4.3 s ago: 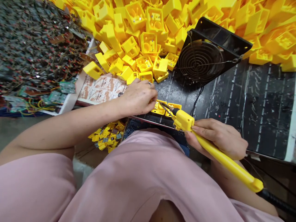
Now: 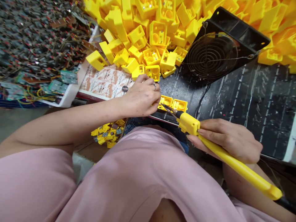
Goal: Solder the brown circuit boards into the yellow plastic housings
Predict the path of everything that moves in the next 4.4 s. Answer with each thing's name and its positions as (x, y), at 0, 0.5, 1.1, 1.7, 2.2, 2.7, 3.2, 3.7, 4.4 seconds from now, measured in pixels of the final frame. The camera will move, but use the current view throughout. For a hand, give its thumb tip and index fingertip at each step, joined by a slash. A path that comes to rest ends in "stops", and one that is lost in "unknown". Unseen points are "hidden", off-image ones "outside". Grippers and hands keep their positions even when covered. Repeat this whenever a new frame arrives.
yellow soldering gun: (190, 124) (202, 122) (246, 114) (218, 101) (203, 94) (189, 93) (188, 93) (173, 91) (184, 93)
yellow plastic housing: (165, 103) (165, 103) (165, 104) (150, 100) hidden hidden hidden hidden hidden
yellow plastic housing: (179, 106) (179, 106) (179, 106) (179, 106) (179, 107) (171, 107) (172, 107) (174, 109) (177, 111)
yellow plastic housing: (153, 73) (153, 73) (153, 73) (153, 73) (153, 74) (158, 104) (158, 105) (159, 104) (166, 105)
yellow plastic housing: (96, 60) (96, 60) (96, 60) (96, 60) (96, 60) (96, 60) (115, 76) (145, 98) (151, 108)
left hand: (158, 101)/(153, 103) (157, 101)/(152, 103) (161, 107)/(168, 94) (146, 102)/(158, 91) (145, 84)/(148, 71) (152, 104)/(157, 89) (114, 81)/(113, 78) (142, 104)/(146, 87) (144, 108)/(155, 103)
right hand: (191, 133)/(194, 134) (205, 136)/(208, 132) (243, 141)/(279, 118) unknown

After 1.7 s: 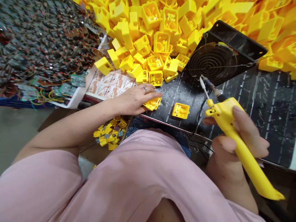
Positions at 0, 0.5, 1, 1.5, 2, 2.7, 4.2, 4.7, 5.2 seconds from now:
yellow soldering gun: (219, 106) (205, 99) (191, 98) (189, 97) (175, 95) (186, 97) (177, 87) (175, 94) (162, 87)
yellow plastic housing: (181, 111) (181, 111) (173, 110) (173, 111) (175, 112) (178, 114) hidden hidden (180, 113)
yellow plastic housing: (156, 78) (156, 79) (160, 107) (161, 108) (161, 108) (168, 109) hidden hidden hidden
yellow plastic housing: (104, 66) (104, 66) (104, 66) (121, 80) (148, 102) (152, 111) hidden hidden (152, 106)
small circuit board with wires: hidden hidden hidden hidden hidden hidden (158, 108) (152, 110) hidden
left hand: (149, 105)/(161, 95) (149, 89)/(151, 76) (155, 107)/(160, 93) (119, 85)/(118, 82) (145, 107)/(149, 91) (147, 111)/(157, 107) (153, 102)/(151, 102) (147, 91)/(157, 95) (141, 101)/(143, 102)

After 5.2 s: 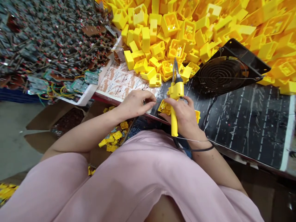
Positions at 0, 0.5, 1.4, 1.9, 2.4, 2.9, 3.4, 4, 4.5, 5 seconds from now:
yellow soldering gun: (176, 91) (237, 127) (185, 128) (187, 128) (187, 131) (185, 130) (233, 121) (209, 122) (197, 124) (190, 124)
right hand: (160, 111)/(162, 100) (250, 134)/(252, 120) (186, 137)/(192, 138) (188, 139)/(194, 141) (188, 143)/(193, 143) (189, 142)/(190, 143) (259, 133)/(251, 116) (210, 128)/(227, 123) (198, 133)/(213, 126) (187, 133)/(196, 134)

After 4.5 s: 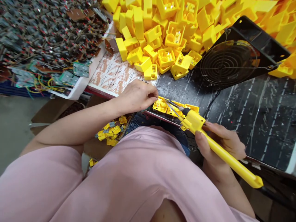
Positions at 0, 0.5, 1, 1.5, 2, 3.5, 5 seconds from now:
yellow soldering gun: (194, 121) (185, 121) (190, 121) (197, 117) (182, 119) (192, 119) (221, 106)
right hand: (195, 131)/(211, 124) (183, 130)/(191, 132) (189, 131)/(198, 134) (197, 128)/(202, 128) (181, 132)/(189, 133) (191, 129)/(198, 126) (203, 126)/(203, 111)

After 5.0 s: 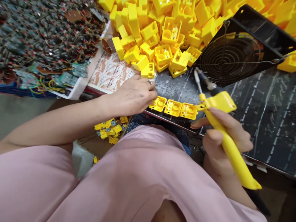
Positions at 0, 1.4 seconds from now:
yellow soldering gun: (219, 105) (187, 125)
right hand: (199, 126)/(200, 111) (189, 134)/(201, 124)

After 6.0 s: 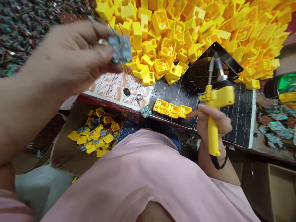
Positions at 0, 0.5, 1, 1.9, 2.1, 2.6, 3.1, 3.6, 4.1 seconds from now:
yellow soldering gun: (219, 97) (205, 96) (216, 98) (207, 95) (179, 92) (233, 109) (203, 120) (188, 118) (188, 119)
yellow plastic housing: (173, 110) (173, 110) (173, 110) (173, 110) (168, 107) (165, 107) stops
small circuit board with wires: (120, 49) (161, 105) (179, 121) hidden hidden hidden hidden hidden hidden
left hand: (117, 55)/(123, 39) (163, 102)/(159, 98) (187, 115)/(171, 112) (155, 108)/(152, 106) (156, 102)/(157, 103) (156, 103)/(155, 103) (160, 101)/(155, 103) stops
right hand: (196, 113)/(197, 105) (172, 121)/(183, 107) (176, 129)/(202, 110) (172, 119)/(185, 107) (165, 112)/(166, 102) (209, 134)/(219, 115) (199, 126)/(217, 115) (185, 127)/(195, 128) (188, 125)/(195, 128)

